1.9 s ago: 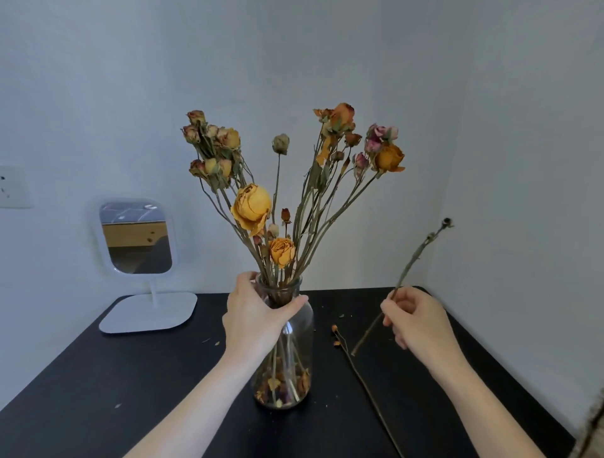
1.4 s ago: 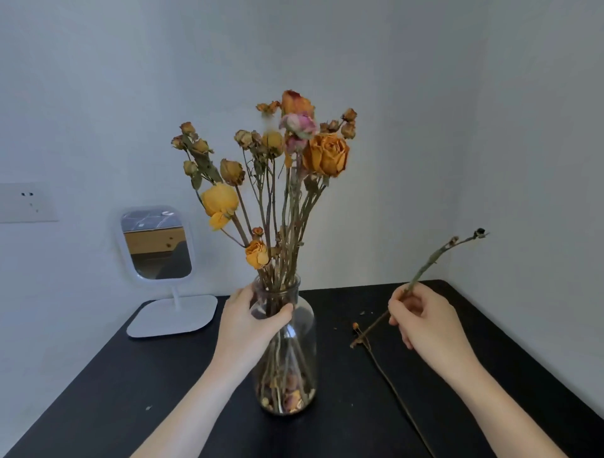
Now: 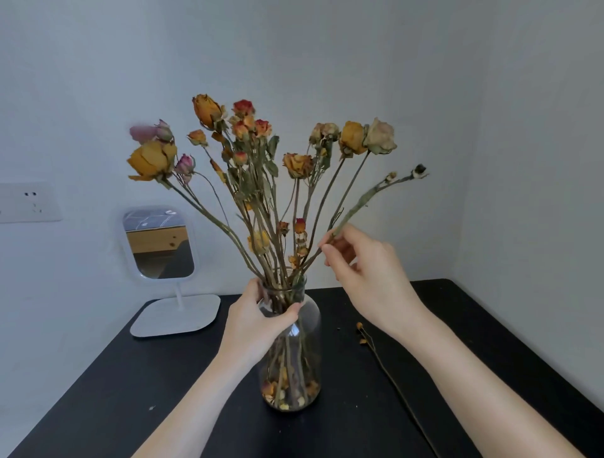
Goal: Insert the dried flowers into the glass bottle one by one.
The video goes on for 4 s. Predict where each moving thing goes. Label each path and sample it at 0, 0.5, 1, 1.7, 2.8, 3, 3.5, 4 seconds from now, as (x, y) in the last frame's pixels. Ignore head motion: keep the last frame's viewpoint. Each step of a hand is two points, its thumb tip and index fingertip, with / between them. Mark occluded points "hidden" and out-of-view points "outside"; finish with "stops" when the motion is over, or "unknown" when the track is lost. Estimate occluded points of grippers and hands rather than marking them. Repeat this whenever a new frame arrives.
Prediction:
green stem with small dark buds: (354, 210) (299, 213) (287, 223) hidden hidden hidden hidden hidden
thin brown stem with red rosebud: (396, 387) (396, 387) (396, 387) (396, 387) (396, 387) (409, 407) (408, 392) (411, 251)
right hand: (321, 244)/(315, 245) (285, 246)/(287, 248) (281, 232)/(285, 223) (280, 223)/(269, 223) (353, 313)/(361, 315) (380, 372)/(399, 373) (384, 367)/(389, 370) (404, 246)/(400, 249)

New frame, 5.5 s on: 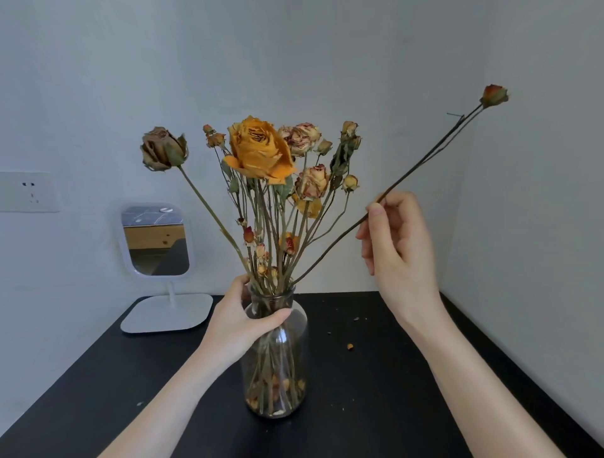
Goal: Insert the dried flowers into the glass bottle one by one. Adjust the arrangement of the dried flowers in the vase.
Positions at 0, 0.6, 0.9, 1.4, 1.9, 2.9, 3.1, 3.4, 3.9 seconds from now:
bunch of dried roses: (272, 200) (262, 199) (262, 200) (263, 197) (261, 197) (270, 188) (272, 173) (272, 193) (269, 187)
thin brown stem with red rosebud: (387, 193) (307, 192) (285, 202) (283, 272) hidden hidden hidden hidden hidden
left hand: (291, 312)/(264, 273) (284, 311)/(270, 283) (283, 310)/(269, 282) (284, 309)/(269, 279) (267, 290)/(266, 272) (269, 267)/(268, 255) (258, 261)/(255, 233) (265, 286)/(256, 267) (252, 300)/(253, 264)
right hand: (370, 206)/(366, 212) (294, 213)/(297, 221) (279, 219)/(285, 228) (281, 261)/(285, 263) (265, 286)/(283, 263) (271, 271)/(266, 259) (283, 262)/(280, 230) (267, 288)/(268, 275) (301, 283)/(295, 248)

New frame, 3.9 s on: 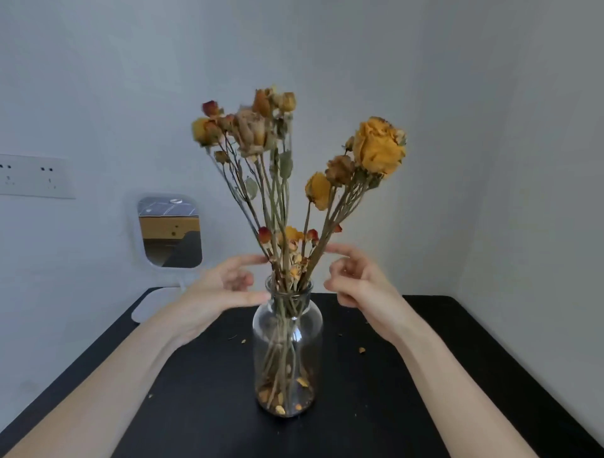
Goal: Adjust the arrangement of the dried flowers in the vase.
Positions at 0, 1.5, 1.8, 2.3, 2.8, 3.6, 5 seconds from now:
left hand: (273, 299)/(273, 262) (278, 281)/(278, 251) (293, 278)/(297, 259) (292, 268)/(294, 263) (272, 274)/(280, 264) (280, 268)/(283, 260) (315, 385)/(273, 305)
right hand: (322, 284)/(317, 248) (307, 277)/(314, 252) (288, 279)/(287, 276) (295, 278)/(299, 282) (303, 283)/(297, 282) (296, 276)/(295, 262) (274, 313)/(283, 285)

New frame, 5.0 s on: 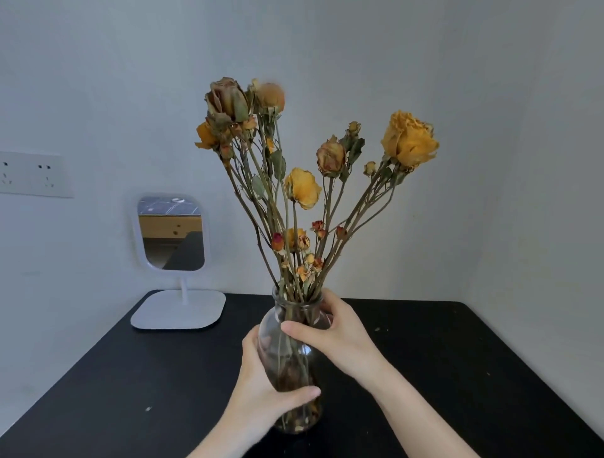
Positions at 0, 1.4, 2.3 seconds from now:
clear glass bottle: (293, 364) (318, 280) (322, 274)
bunch of dried roses: (302, 189) (325, 176) (328, 173)
left hand: (325, 402)/(279, 312) (327, 296)/(300, 259) (326, 288)/(294, 261)
right hand: (281, 323)/(290, 291) (308, 253)/(324, 239) (317, 250)/(341, 237)

